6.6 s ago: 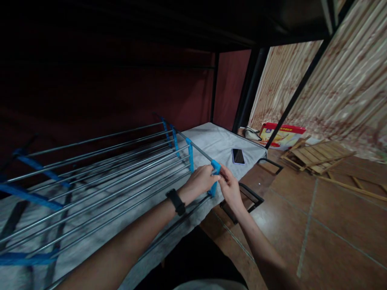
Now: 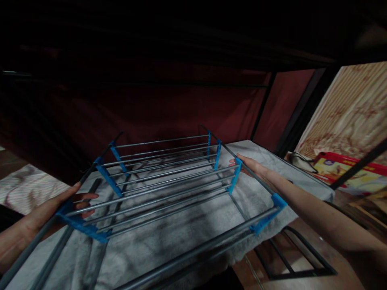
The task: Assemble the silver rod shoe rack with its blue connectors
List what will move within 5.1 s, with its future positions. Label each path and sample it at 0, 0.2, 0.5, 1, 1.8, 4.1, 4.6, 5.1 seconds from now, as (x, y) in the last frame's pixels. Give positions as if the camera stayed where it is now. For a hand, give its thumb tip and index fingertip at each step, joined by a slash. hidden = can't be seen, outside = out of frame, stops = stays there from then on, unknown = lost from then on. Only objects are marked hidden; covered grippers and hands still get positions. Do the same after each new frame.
silver metal rod: hidden hidden hidden hidden hidden hidden outside (180, 256)
right hand: (237, 154)/(230, 163) (236, 156)/(232, 162) (235, 157)/(233, 163) (235, 158)/(232, 163) (277, 187)/(263, 191) outside (233, 257)/(229, 250) (233, 218)/(235, 218)

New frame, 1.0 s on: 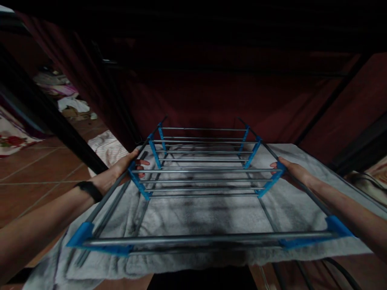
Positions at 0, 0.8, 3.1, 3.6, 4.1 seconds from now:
silver metal rod: hidden hidden hidden (221, 275) (203, 233)
left hand: (139, 152)/(144, 157) (93, 194)/(116, 196) unknown
right hand: (276, 160)/(271, 164) (334, 206)/(309, 205) (219, 286)/(216, 282) (258, 257)/(253, 248) (260, 220)/(263, 221)

